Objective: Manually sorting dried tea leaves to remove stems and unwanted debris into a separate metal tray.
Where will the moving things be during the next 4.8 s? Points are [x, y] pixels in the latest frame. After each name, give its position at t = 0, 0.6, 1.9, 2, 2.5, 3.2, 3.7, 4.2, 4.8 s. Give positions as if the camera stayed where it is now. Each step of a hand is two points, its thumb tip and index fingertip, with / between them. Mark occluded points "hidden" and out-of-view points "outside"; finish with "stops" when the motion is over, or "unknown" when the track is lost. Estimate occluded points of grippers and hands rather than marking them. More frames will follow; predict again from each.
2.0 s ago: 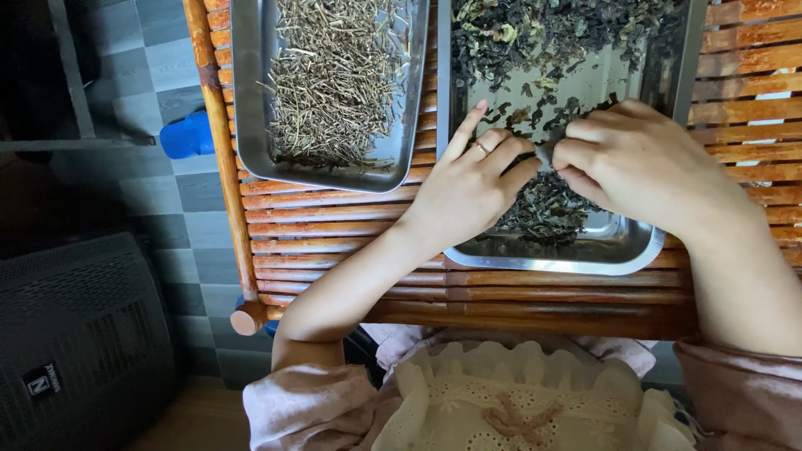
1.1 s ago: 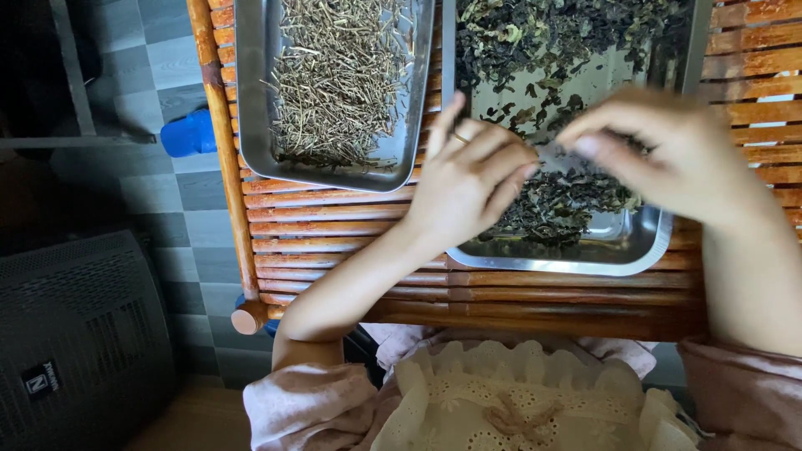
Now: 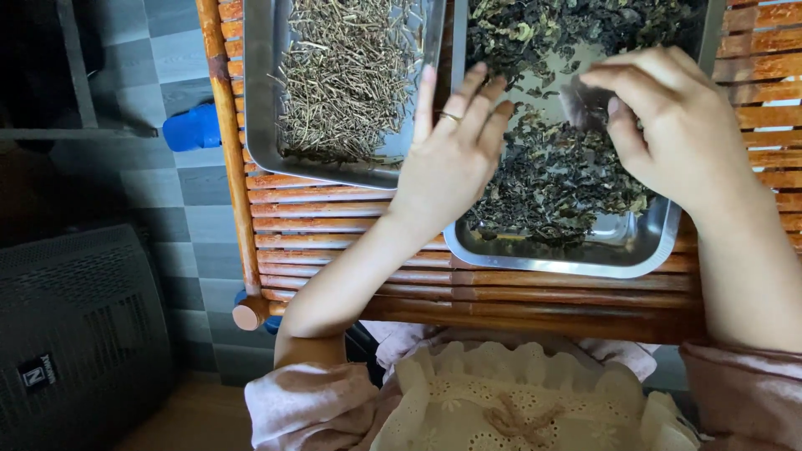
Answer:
left hand: [498, 133]/[509, 109] [517, 158]/[530, 162] [516, 149]/[525, 147] [516, 152]/[526, 147] [516, 149]/[518, 150] [521, 151]/[526, 140] [537, 155]/[528, 136] [532, 152]/[522, 151] [406, 60]/[397, 72]
right hand: [618, 101]/[590, 74] [608, 126]/[579, 86] [570, 139]/[557, 128] [559, 143]/[551, 132] [545, 144]/[564, 148] [548, 155]/[557, 134] [545, 146]/[551, 133] [541, 155]/[539, 149] [667, 81]/[630, 49]

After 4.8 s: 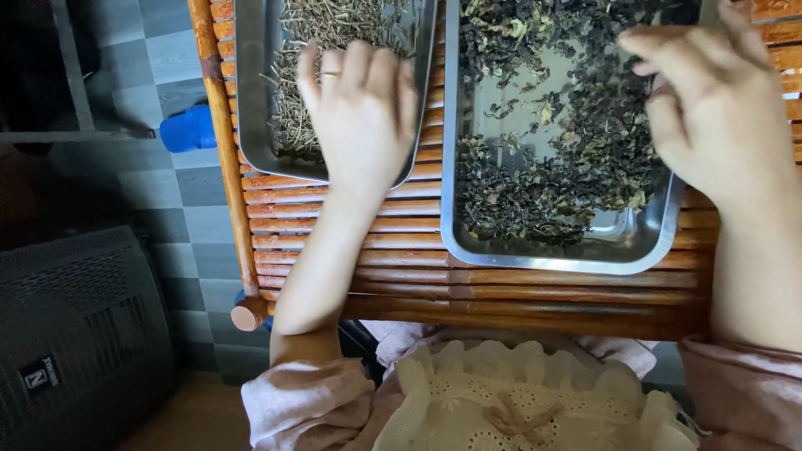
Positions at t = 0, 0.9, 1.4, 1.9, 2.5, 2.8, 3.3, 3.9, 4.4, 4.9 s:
left hand: [400, 60]/[391, 73] [513, 159]/[519, 154] [514, 177]/[524, 173] [511, 174]/[565, 151] [529, 176]/[571, 154] [532, 179]/[546, 178] [519, 163]/[554, 141] [523, 163]/[533, 167] [520, 174]/[526, 176] [516, 176]/[523, 175]
right hand: [664, 78]/[626, 46] [605, 151]/[559, 149] [615, 135]/[587, 128] [646, 122]/[608, 122] [656, 100]/[619, 74] [642, 106]/[594, 78] [619, 127]/[573, 116] [630, 145]/[601, 141] [619, 126]/[575, 90] [573, 146]/[536, 108]

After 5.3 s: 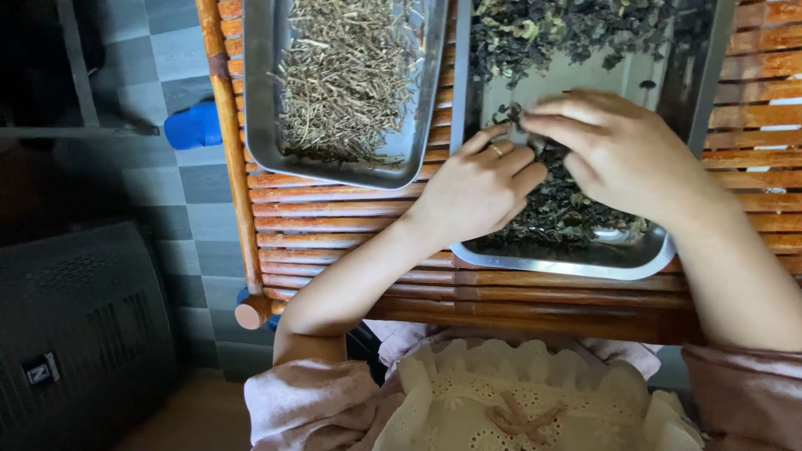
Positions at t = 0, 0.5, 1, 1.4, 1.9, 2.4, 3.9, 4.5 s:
left hand: [523, 180]/[529, 178] [518, 196]/[520, 198] [535, 185]/[545, 176] [497, 144]/[529, 104] [509, 149]/[522, 156] [515, 165]/[532, 157] [512, 163]/[530, 142] [510, 156]/[530, 129]
right hand: [570, 151]/[526, 122] [578, 125]/[519, 73] [643, 85]/[592, 72] [621, 112]/[576, 81] [629, 106]/[603, 44] [616, 114]/[579, 116] [583, 113]/[565, 105] [588, 108]/[552, 72]

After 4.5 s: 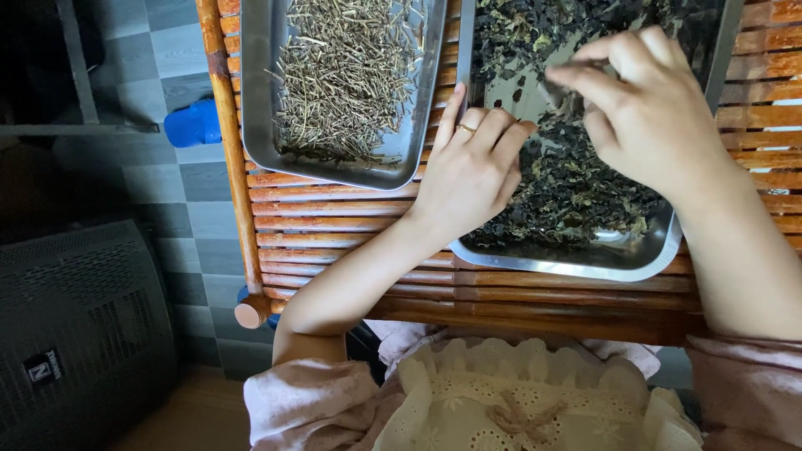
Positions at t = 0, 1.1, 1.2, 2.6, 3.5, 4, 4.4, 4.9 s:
left hand: [510, 155]/[531, 127] [509, 155]/[529, 131] [509, 155]/[530, 130] [519, 157]/[538, 140] stops
right hand: [590, 106]/[554, 69] [615, 74]/[577, 68] [640, 63]/[596, 49] [627, 99]/[576, 82] [645, 79]/[611, 22] [644, 63]/[625, 40] [626, 74]/[609, 77] [597, 69]/[610, 79]

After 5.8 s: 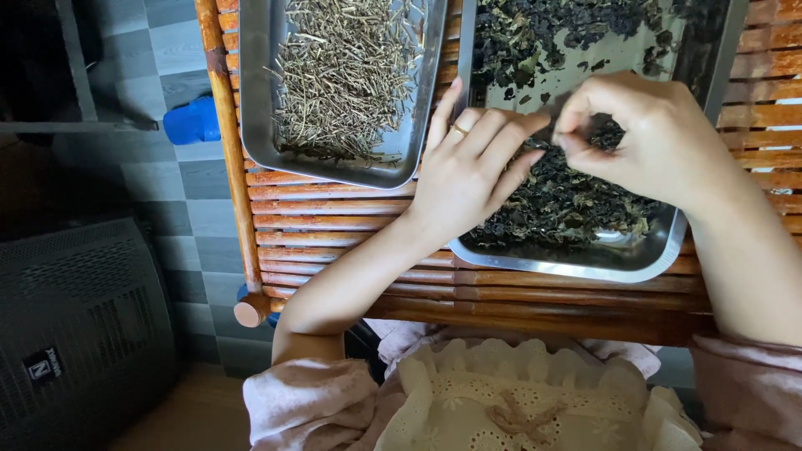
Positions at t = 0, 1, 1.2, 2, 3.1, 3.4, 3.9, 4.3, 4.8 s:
left hand: [539, 146]/[540, 115] [415, 86]/[418, 89] [390, 102]/[404, 79] [522, 170]/[537, 154] [522, 172]/[537, 154] [523, 172]/[537, 153] [524, 172]/[537, 151] [526, 168]/[540, 150] [521, 130]/[527, 92]
right hand: [566, 138]/[569, 136] [674, 36]/[646, 27] [720, 31]/outside [668, 63]/[616, 36] [634, 78]/[584, 66] [625, 78]/[576, 52] [618, 97]/[589, 105] [587, 110]/[551, 84] [621, 75]/[577, 69]

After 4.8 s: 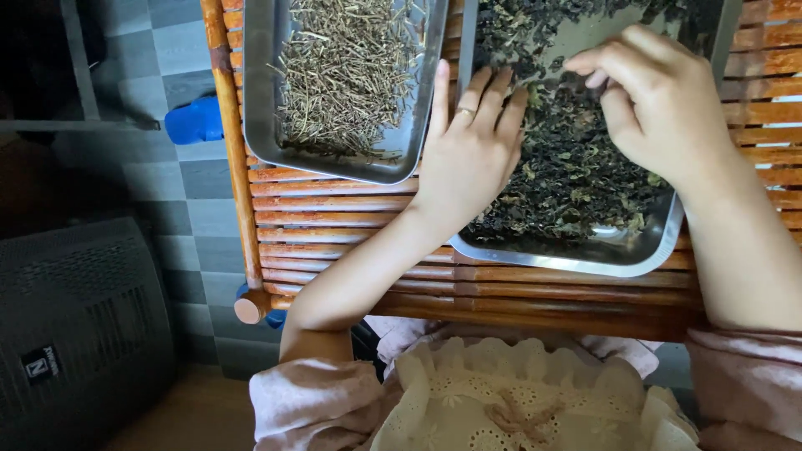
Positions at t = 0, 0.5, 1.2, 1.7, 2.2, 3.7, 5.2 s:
left hand: [519, 128]/[525, 91] [533, 160]/[539, 164] [526, 168]/[545, 172] [528, 170]/[541, 179] [529, 173]/[542, 182] [529, 175]/[540, 185] [520, 145]/[535, 126]
right hand: [616, 74]/[574, 69] [593, 98]/[564, 100] [563, 84]/[503, 54] [560, 94]/[497, 48] [556, 93]/[496, 42] [541, 105]/[488, 68] [571, 57]/[524, 46]

